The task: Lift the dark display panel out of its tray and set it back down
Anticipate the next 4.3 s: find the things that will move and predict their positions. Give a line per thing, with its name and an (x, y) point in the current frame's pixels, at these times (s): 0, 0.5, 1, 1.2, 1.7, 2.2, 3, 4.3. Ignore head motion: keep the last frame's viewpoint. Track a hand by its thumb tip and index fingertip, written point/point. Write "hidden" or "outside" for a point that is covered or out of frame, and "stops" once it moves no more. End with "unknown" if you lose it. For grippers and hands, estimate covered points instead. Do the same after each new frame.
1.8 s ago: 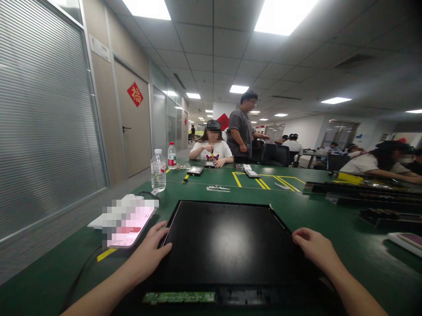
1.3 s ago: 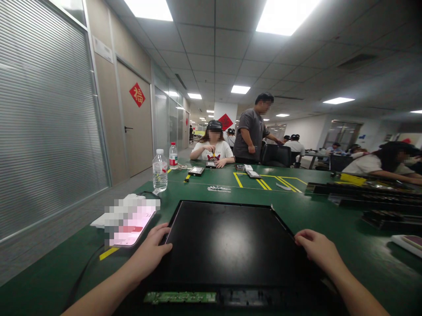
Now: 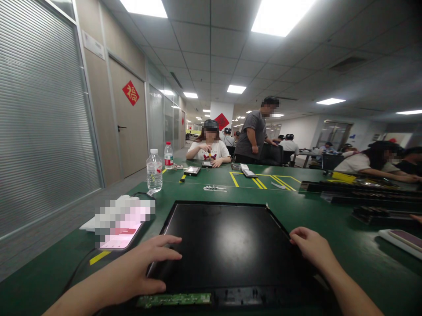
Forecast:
dark flat display panel: (223, 243) (223, 243) (223, 243) (223, 243) (223, 243) (222, 238) (224, 239) (232, 229)
left hand: (159, 286)/(180, 258) (152, 292)/(178, 264) (162, 246)/(170, 227) (155, 248)/(168, 232) (145, 247)/(165, 227) (155, 235)/(161, 218) (169, 235)/(171, 222) (173, 222)/(173, 202)
right hand: (294, 235)/(291, 239) (296, 238)/(293, 241) (297, 234)/(294, 233) (296, 239)/(290, 233) (299, 243)/(290, 234) (299, 241)/(289, 234) (298, 242)/(290, 236) (302, 227)/(299, 228)

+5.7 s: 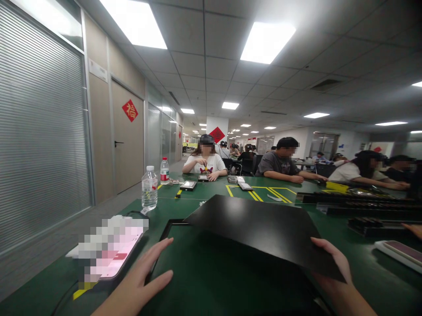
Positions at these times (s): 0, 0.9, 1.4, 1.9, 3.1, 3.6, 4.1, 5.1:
dark flat display panel: (262, 228) (291, 232) (306, 235) (302, 234) (272, 220) (230, 239) (213, 245) (205, 249)
left hand: (166, 267)/(169, 241) (173, 300)/(182, 267) (170, 306)/(180, 273) (169, 310)/(179, 275) (159, 261)/(165, 247) (143, 238)/(156, 232) (137, 238)/(147, 225) unknown

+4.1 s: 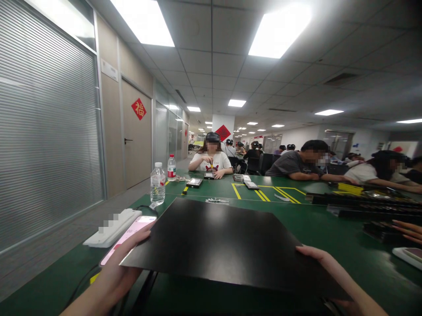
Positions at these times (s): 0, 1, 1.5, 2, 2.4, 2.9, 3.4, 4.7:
dark flat display panel: (226, 241) (215, 245) (216, 248) (221, 252) (223, 254) (224, 252) (226, 253) (228, 258)
right hand: (299, 250)/(289, 245) (298, 243)/(293, 238) (299, 242)/(296, 240) (301, 242)/(298, 242) (303, 240)/(300, 242) (300, 240)/(296, 244) (298, 241)/(297, 246) (297, 249)/(298, 257)

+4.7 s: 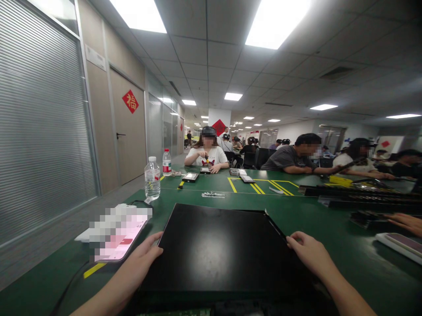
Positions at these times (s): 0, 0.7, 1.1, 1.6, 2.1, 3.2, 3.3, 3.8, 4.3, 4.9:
left hand: (164, 244)/(167, 231) (163, 244)/(165, 233) (162, 251)/(165, 239) (161, 255)/(164, 247) (160, 256)/(164, 240) (141, 257)/(159, 239) (141, 254)/(159, 235) (149, 245)/(155, 228) (151, 240)/(154, 229) (157, 238)/(157, 228)

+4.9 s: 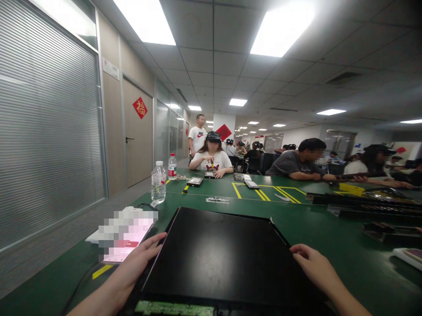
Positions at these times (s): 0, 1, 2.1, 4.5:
dark flat display panel: (226, 251) (223, 249) (224, 239) (337, 233)
left hand: (169, 243)/(168, 233) (166, 239)/(171, 231) (162, 236)/(164, 218) (185, 277)/(191, 258)
right hand: (296, 253)/(291, 252) (292, 252)/(288, 249) (290, 243)/(288, 245) (355, 253)/(366, 251)

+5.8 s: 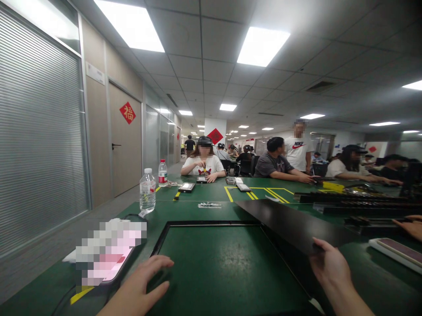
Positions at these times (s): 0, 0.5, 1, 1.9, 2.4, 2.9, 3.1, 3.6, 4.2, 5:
dark flat display panel: (295, 222) (264, 232) (224, 245) (214, 246) (214, 237) (215, 242) (216, 247) (215, 253) (213, 260) (211, 260)
left hand: (167, 282)/(175, 267) (155, 248)/(159, 241) (145, 243)/(156, 240) (140, 250)/(148, 231) (144, 257)/(149, 233) (152, 265)/(153, 236) (154, 265)/(155, 238) (154, 270)/(158, 241) (153, 276)/(158, 249) (153, 276)/(153, 244)

